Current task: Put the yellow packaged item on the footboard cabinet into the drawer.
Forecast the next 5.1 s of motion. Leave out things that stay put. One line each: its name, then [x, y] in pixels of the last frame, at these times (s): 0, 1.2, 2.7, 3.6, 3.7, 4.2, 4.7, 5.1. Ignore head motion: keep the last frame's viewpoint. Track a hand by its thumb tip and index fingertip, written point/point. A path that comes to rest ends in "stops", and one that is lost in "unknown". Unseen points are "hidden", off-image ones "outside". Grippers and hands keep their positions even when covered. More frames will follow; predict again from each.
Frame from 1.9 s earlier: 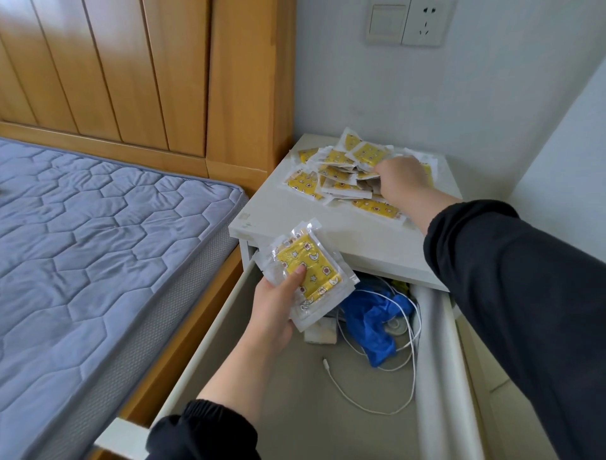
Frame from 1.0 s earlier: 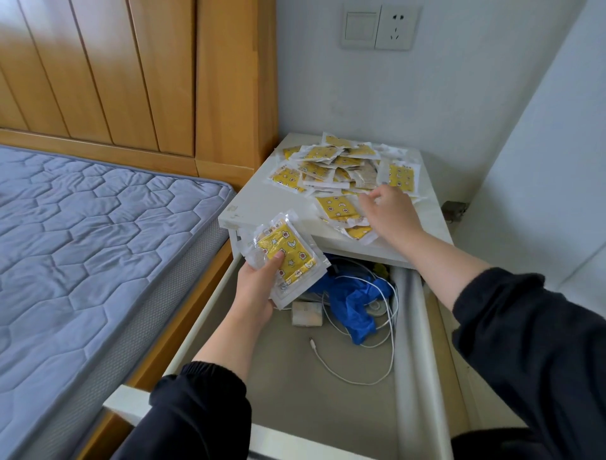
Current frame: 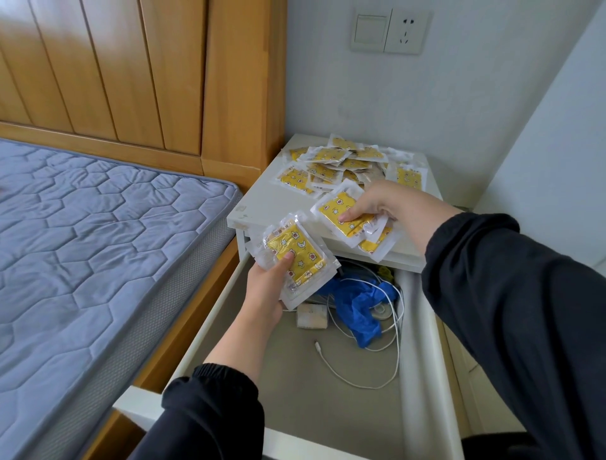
stack of yellow packets: [295, 256] [291, 304] [268, 422] [270, 413] stops
stack of yellow packets: [350, 218] [344, 220] [340, 343] [329, 350] [327, 346] [322, 339] [322, 334] [342, 332]
left hand: [293, 252]/[289, 246] [294, 286]/[290, 276] [274, 416]/[282, 378] [291, 352]/[290, 335] [288, 333]/[290, 341] [291, 350]/[299, 340] [292, 336]/[299, 325] [294, 356]/[307, 353]
right hand: [335, 221]/[364, 201] [334, 228]/[347, 231] [323, 338]/[331, 331] [318, 338]/[319, 338] [319, 332]/[318, 335] [323, 331]/[325, 321] [324, 335]/[325, 328] [342, 331]/[341, 324]

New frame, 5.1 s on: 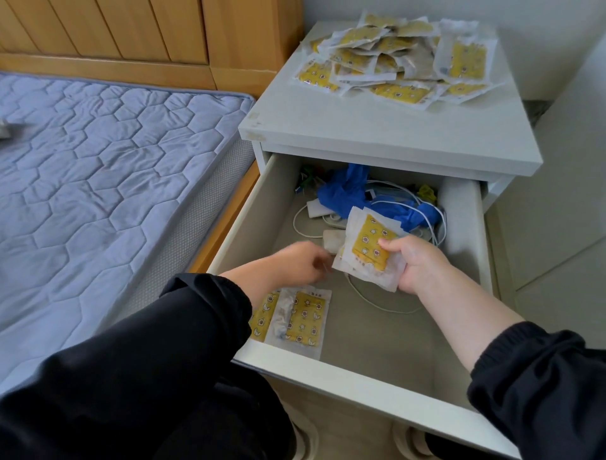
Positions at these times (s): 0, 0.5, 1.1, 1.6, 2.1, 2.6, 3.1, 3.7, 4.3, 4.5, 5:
stack of yellow packets: [294, 318] [278, 331] [266, 314] [265, 318] [267, 318] [265, 320] [270, 314] [270, 314] hidden hidden hidden
stack of yellow packets: [372, 247] [349, 298] [321, 332] [309, 326] [308, 324] [306, 327] [317, 314] stops
yellow packet with clear edges: [465, 91] [465, 91] [465, 91] [465, 91] [465, 91] [465, 91] [465, 91] [465, 91] [465, 91] [461, 90] [450, 89]
left hand: [322, 272]/[336, 269] [281, 317]/[297, 323] [272, 299]/[305, 284] [262, 320]/[293, 289] [270, 316]/[290, 285] [281, 317]/[298, 287] [301, 270]/[308, 247] [366, 107]/[373, 89] [369, 95]/[357, 46] [367, 92]/[364, 42] [402, 118]/[412, 67]
right hand: [374, 247]/[372, 241] [342, 292]/[358, 284] [316, 331]/[329, 327] [307, 326]/[326, 345] [305, 336]/[317, 294] [308, 337]/[313, 295] [319, 285]/[321, 258] [443, 139]/[434, 136] [461, 82]/[487, 54] [453, 73]/[464, 57] [456, 84]/[453, 88]

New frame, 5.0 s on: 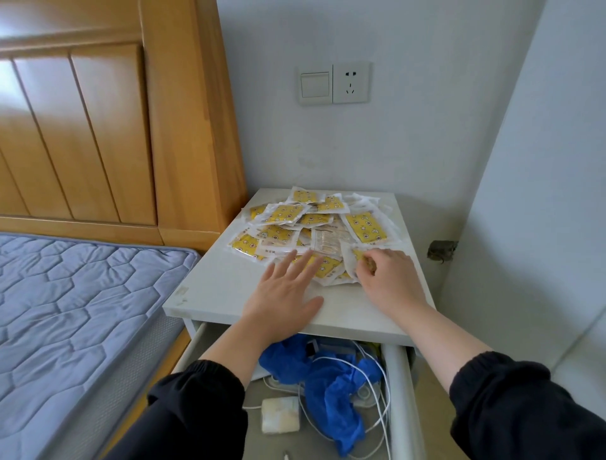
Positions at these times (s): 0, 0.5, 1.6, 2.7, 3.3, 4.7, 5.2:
yellow packet with clear edges: [360, 260] [357, 283] [376, 268] [291, 301] [290, 322] [276, 315] [292, 324]
yellow packet with clear edges: [320, 267] [313, 269] [307, 292] [271, 317] [268, 314] [285, 350] [301, 363]
yellow packet with white edges: hidden hidden [350, 289] [350, 289] [350, 289] [346, 294] [357, 310]
left hand: [321, 290]/[323, 248] [329, 284]/[319, 258] [311, 285]/[311, 285] [249, 294]/[252, 311] [269, 320]/[269, 325] [270, 314]/[263, 314] [287, 326]/[282, 323]
right hand: [362, 259]/[363, 258] [357, 271]/[346, 262] [386, 246]/[391, 248] [301, 274]/[296, 277] [296, 286]/[296, 290] [347, 261]/[344, 267] [330, 283]/[364, 291]

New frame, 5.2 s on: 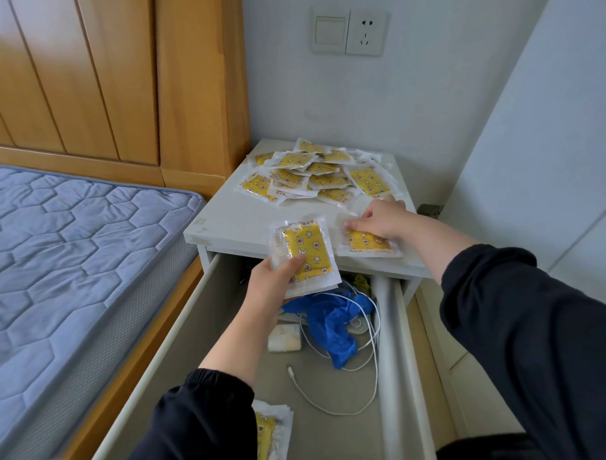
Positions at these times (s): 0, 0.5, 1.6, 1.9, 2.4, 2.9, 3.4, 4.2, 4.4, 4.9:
yellow packet with clear edges: [307, 252] [288, 281] [253, 340] [257, 342] [280, 362] [316, 393] [359, 454] outside stops
yellow packet with clear edges: [311, 287] [289, 317] hidden hidden hidden hidden hidden hidden hidden hidden
yellow packet with white edges: [369, 239] [364, 274] outside outside outside stops
left hand: [303, 253]/[299, 251] [285, 283]/[283, 279] [254, 335]/[243, 329] [257, 339]/[246, 330] [275, 359]/[274, 356] [269, 416]/[282, 382] [245, 437]/[253, 400] [271, 401]/[274, 366] [282, 358]/[285, 338] [286, 242]/[294, 230]
right hand: [339, 222]/[369, 231] [352, 233]/[377, 238] [289, 419]/[300, 396] [317, 431]/[320, 427] [305, 327]/[310, 316] [315, 366]/[332, 361] [357, 409]/[353, 398] [330, 377]/[329, 383] [321, 348]/[319, 353] [348, 245]/[337, 249]

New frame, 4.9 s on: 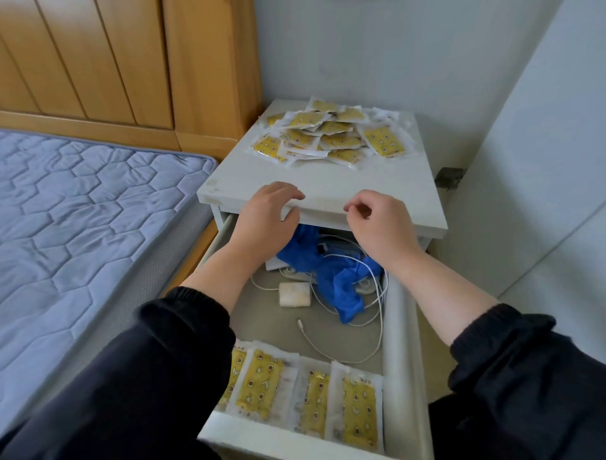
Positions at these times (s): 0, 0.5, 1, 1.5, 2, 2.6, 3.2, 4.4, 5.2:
small bunch of yellow packets: [299, 138] [299, 138] [302, 136] [306, 145] [322, 173] [324, 178] [323, 162] [269, 142] [269, 145]
yellow packet with clear edges: [383, 140] [383, 140] [378, 140] [375, 155] [366, 165] [370, 159] [368, 137] [265, 140] [266, 145]
left hand: [293, 202]/[301, 191] [319, 177]/[290, 134] [308, 160]/[291, 131] [315, 161]/[308, 142] [329, 172]/[300, 154] [324, 183]/[300, 146] [316, 152]/[299, 149] [270, 144]/[266, 139] [271, 148]/[268, 145]
right hand: [354, 205]/[343, 209] [366, 177]/[387, 146] [363, 154]/[380, 143] [368, 160]/[388, 148] [369, 159]/[396, 152] [365, 174]/[386, 142] [387, 157]/[389, 147] [338, 147]/[347, 132] [338, 122]/[330, 129]

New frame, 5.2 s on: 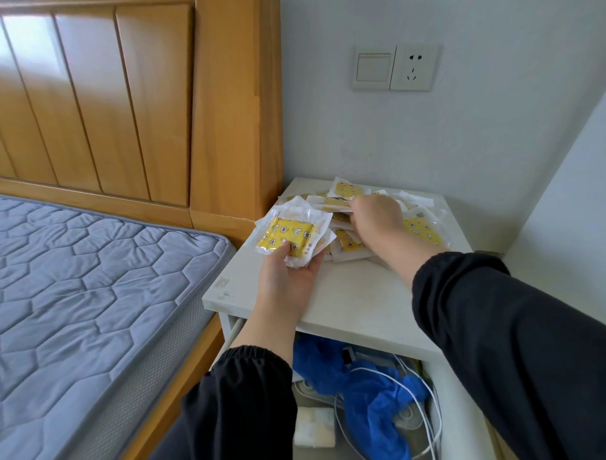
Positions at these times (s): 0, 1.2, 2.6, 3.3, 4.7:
small bunch of yellow packets: [292, 237] [316, 243] outside outside outside
yellow packet with clear edges: [288, 234] [313, 240] outside outside outside
stack of yellow packets: [335, 204] [373, 267] outside outside outside
left hand: [294, 242]/[289, 234] [313, 246]/[310, 232] [326, 457]/[327, 441] outside outside/[359, 446]
right hand: [370, 211]/[360, 218] [364, 257]/[377, 249] [398, 454]/[393, 442] [426, 440]/[423, 421] [385, 459]/[381, 450]

